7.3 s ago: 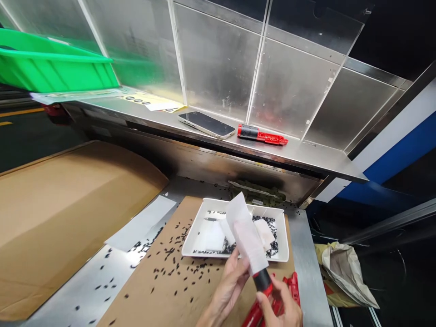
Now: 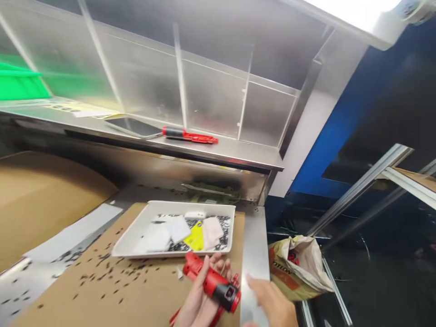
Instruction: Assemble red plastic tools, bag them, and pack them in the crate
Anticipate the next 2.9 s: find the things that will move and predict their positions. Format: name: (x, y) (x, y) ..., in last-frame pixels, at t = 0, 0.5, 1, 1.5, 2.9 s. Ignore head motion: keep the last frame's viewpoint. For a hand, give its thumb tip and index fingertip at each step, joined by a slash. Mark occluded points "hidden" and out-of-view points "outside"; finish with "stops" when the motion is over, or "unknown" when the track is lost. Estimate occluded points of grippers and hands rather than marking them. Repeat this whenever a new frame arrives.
red and black plastic tool: (212, 282) outside (119, 319) outside (144, 282)
left hand: (216, 261)/(221, 253) (105, 315)/(143, 285) (112, 308)/(149, 283) outside/(142, 312) (140, 267)/(163, 250)

